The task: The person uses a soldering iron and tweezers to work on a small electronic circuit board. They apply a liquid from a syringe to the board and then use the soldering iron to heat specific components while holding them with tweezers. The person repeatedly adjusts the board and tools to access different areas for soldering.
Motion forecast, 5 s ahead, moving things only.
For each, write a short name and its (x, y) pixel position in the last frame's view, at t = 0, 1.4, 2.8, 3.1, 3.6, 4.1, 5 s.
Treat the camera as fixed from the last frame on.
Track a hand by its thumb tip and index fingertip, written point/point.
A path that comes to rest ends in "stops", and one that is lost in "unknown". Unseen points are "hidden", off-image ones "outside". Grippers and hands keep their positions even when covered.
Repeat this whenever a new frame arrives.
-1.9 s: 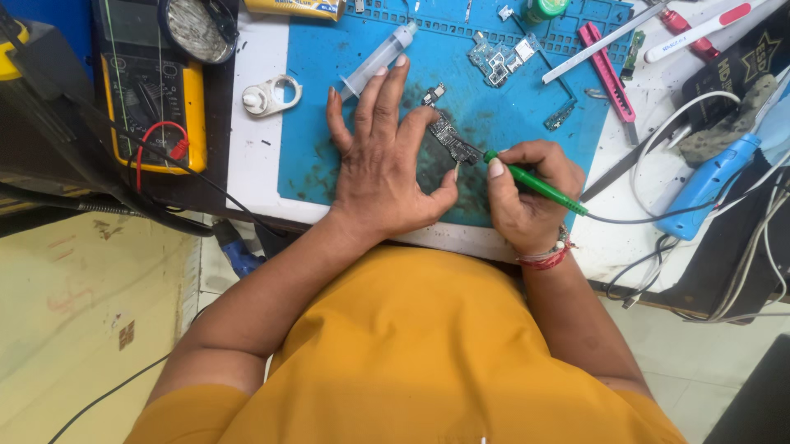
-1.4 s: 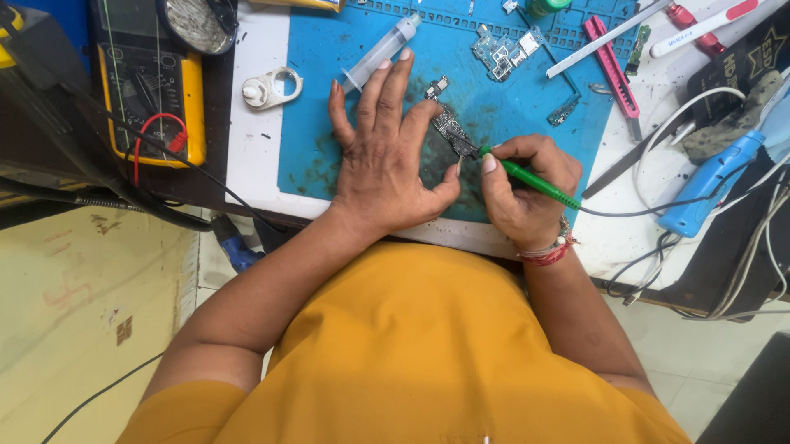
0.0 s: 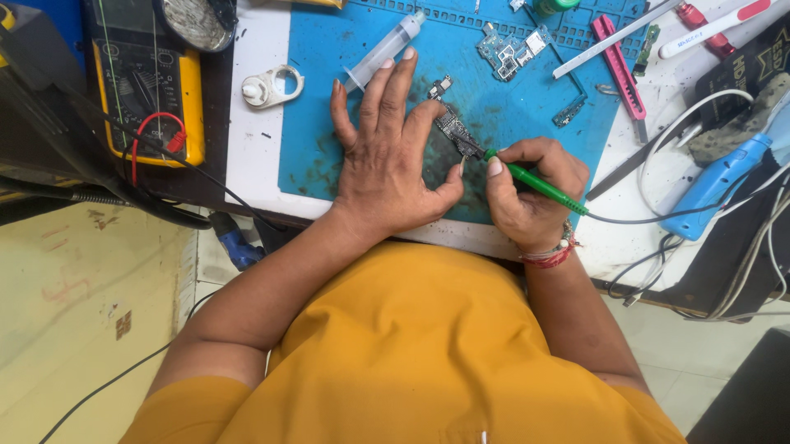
green soldering iron: (517, 171) (517, 169) (516, 169) (524, 171) (569, 160) (588, 169) (588, 169)
clear plastic syringe: (384, 54) (384, 54) (384, 54) (384, 54) (384, 54) (393, 61) (418, 115)
left hand: (454, 170)/(434, 113) (454, 170)/(434, 113) (454, 168)/(435, 112) (453, 169)/(434, 111) (435, 136)/(412, 90) (392, 87)/(374, 56) (407, 93)/(409, 112)
right hand: (496, 156)/(507, 157) (495, 157)/(505, 160) (494, 156)/(505, 158) (501, 152)/(512, 155) (552, 137)/(552, 121) (598, 227)/(551, 213) (686, 1)/outside

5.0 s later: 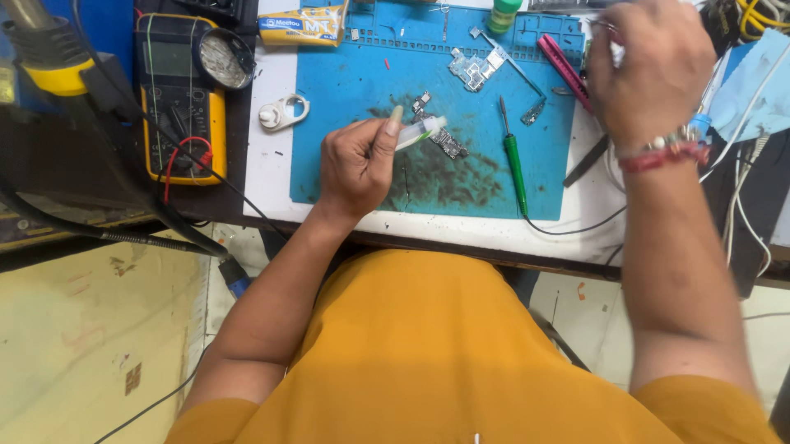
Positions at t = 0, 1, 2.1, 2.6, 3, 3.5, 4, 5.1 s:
green soldering iron: (512, 154) (512, 154) (512, 154) (512, 154) (512, 154) (512, 154) (518, 134) (671, 158)
clear plastic syringe: (405, 136) (413, 142) (411, 146) (384, 102) (374, 108) stops
metal tweezers: hidden (539, 126) (532, 130) (524, 157) (489, 191) (419, 160) (396, 127) (395, 128)
left hand: (395, 120)/(399, 138) (396, 114)/(398, 144) (391, 116)/(397, 149) (374, 104)/(359, 80) (456, 173)/(462, 159) (438, 147)/(438, 137) (426, 130)/(423, 126) (424, 132)/(423, 128)
right hand: (604, 40)/(611, 31) (502, 129)/(506, 119) (499, 133)/(505, 122) (492, 147)/(501, 138) (461, 169)/(482, 173) (453, 199)/(472, 170) (520, 171)/(515, 159) (672, 166)/(676, 160)

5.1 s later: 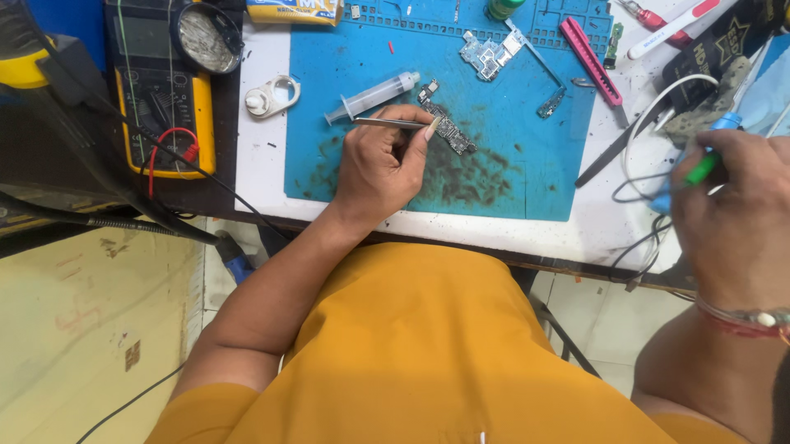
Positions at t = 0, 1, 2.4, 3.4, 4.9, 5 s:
green soldering iron: (704, 166) (526, 162) (504, 159) (493, 165) stops
right hand: (698, 168)/(704, 162) (509, 160)/(516, 145) (488, 148)/(496, 144) (478, 156)/(487, 152) stops

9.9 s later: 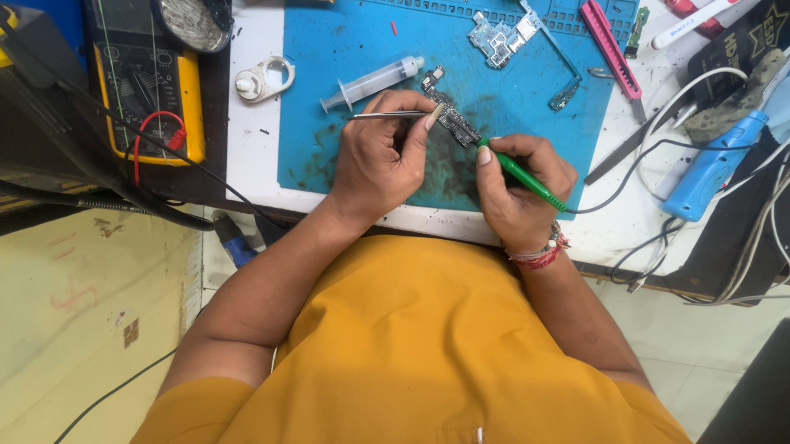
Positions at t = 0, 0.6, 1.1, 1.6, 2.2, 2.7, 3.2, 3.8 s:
green soldering iron: (504, 160) (503, 163) (505, 162) (507, 161) (504, 163) (504, 161) (508, 167) (504, 140)
metal tweezers: (396, 113) (396, 114) (399, 118) (399, 117) (399, 117) (399, 116) (400, 118) (377, 113)
right hand: (488, 146)/(498, 144) (488, 148)/(497, 146) (488, 148)/(498, 146) (491, 145)/(501, 144) (490, 146)/(499, 147) (489, 146)/(498, 144) (490, 150)/(500, 148) (478, 155)/(489, 120)

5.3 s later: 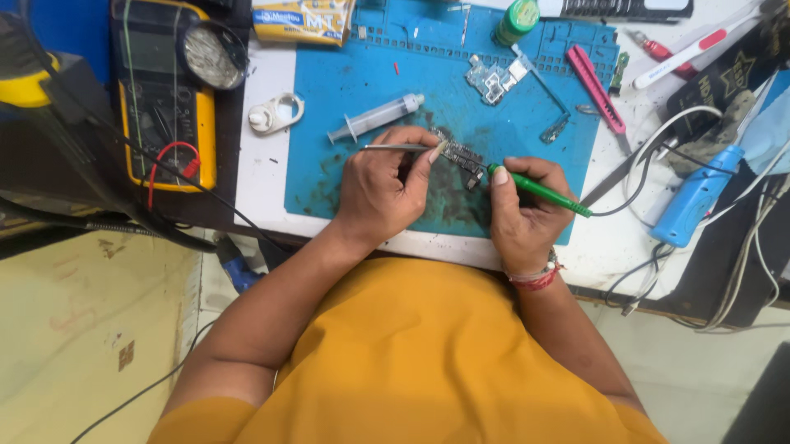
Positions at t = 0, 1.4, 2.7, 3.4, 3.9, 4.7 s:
green soldering iron: (521, 181) (518, 180) (506, 187) stops
right hand: (503, 170)/(512, 165) (501, 167)/(510, 163) (490, 171)/(499, 174) stops

